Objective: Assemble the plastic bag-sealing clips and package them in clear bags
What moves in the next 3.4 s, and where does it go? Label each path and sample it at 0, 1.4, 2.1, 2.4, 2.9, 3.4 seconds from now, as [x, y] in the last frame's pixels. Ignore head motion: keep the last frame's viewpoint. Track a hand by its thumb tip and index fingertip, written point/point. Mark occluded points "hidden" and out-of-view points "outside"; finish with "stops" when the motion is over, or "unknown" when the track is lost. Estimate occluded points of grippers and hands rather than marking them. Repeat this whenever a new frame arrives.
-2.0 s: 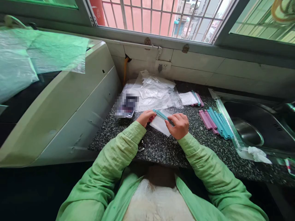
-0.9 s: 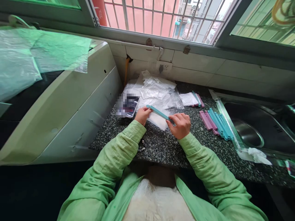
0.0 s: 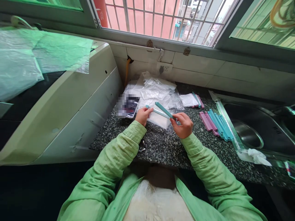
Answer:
teal bag-sealing clip: [162, 111] [176, 115] [180, 115] [180, 116] [181, 119] [184, 121]
right hand: [171, 118]/[172, 116] [180, 116]/[180, 116] [184, 116]/[182, 115] [180, 117]/[180, 114] [174, 119]/[175, 116] [177, 120]/[177, 118]

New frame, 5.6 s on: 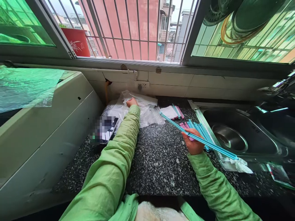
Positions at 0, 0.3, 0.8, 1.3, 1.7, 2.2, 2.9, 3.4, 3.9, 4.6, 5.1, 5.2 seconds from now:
teal bag-sealing clip: [192, 135] [192, 136] [188, 138] [173, 143] [162, 143] [163, 139] [154, 140] [146, 139] [144, 140] stops
right hand: [182, 132]/[183, 129] [182, 132]/[183, 130] [178, 136]/[179, 133] [166, 142]/[166, 139] [157, 144]/[158, 141] [165, 140]/[166, 137] [159, 145]/[160, 143] [155, 146]/[153, 143] [153, 146]/[152, 144] [152, 147]/[153, 145] stops

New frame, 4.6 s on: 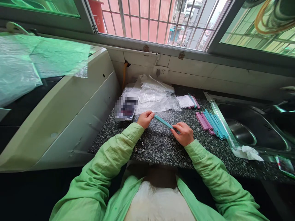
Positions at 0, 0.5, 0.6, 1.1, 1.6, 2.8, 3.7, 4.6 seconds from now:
teal bag-sealing clip: [164, 122] [164, 122] [165, 122] [164, 123] [159, 120] [159, 120] [160, 121] [168, 122]
right hand: [172, 128]/[172, 127] [172, 128]/[172, 129] [172, 128]/[172, 128] [171, 129]/[172, 129] [162, 125]/[163, 125] [163, 127]/[164, 128] [163, 127]/[164, 126] [176, 128]/[176, 126]

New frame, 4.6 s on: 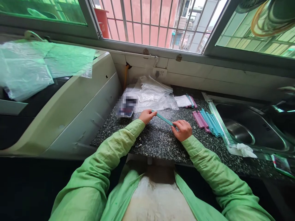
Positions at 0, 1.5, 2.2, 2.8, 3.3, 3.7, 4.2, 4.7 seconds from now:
teal bag-sealing clip: [165, 120] [213, 118] [210, 120] [209, 122] hidden hidden hidden hidden
left hand: [158, 111]/[155, 116] [211, 107]/[207, 105] [206, 110]/[203, 109] [206, 110]/[203, 109] [198, 98]/[195, 98] [188, 91]/[186, 91] [189, 95]/[185, 93] [189, 95]/[186, 94]
right hand: [172, 125]/[172, 124] [219, 125]/[218, 125] [215, 126]/[215, 127] [215, 126]/[214, 127] [210, 112]/[210, 113] [194, 104]/[195, 104] stops

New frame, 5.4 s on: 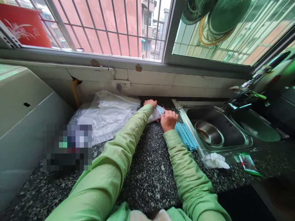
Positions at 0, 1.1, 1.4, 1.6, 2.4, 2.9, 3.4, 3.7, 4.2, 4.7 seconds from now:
teal bag-sealing clip: [160, 109] [130, 136] [121, 148] [120, 150] [116, 151] [123, 143] [125, 145] [120, 149] [119, 153] [119, 156]
small clear plastic bag: [154, 115] [122, 153] [112, 162] [111, 162] [102, 164] [105, 172] [107, 176] [104, 180] [101, 183] [101, 187]
left hand: [156, 101]/[152, 103] [115, 129]/[115, 134] [106, 143]/[104, 148] [105, 144]/[104, 149] [109, 152]/[110, 143] [113, 172]/[112, 169] [112, 166]/[112, 164] [105, 149]/[109, 151] [106, 142]/[106, 153] [108, 144]/[108, 155]
right hand: [164, 114]/[164, 112] [141, 142]/[143, 138] [133, 152]/[135, 148] [132, 154]/[134, 149] [127, 156]/[127, 153] [131, 150]/[134, 148] [132, 152]/[134, 151] [130, 154]/[132, 153] [125, 159]/[128, 154] [123, 162]/[128, 158]

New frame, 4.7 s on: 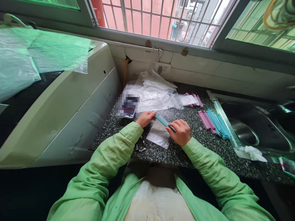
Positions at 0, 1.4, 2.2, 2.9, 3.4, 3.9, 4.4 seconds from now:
teal bag-sealing clip: [164, 122] [164, 121] [165, 120] [166, 119] [163, 119] [164, 118] [167, 117]
left hand: [158, 111]/[155, 119] [159, 112]/[154, 118] [159, 112]/[155, 117] [161, 114]/[156, 119] [159, 118]/[155, 120] [159, 117]/[155, 118] [160, 114]/[153, 117]
right hand: [166, 127]/[169, 126] [169, 126]/[171, 127] [171, 125]/[172, 125] [171, 124]/[172, 123] [170, 124]/[171, 123] [171, 123]/[172, 121] [174, 123]/[175, 121]

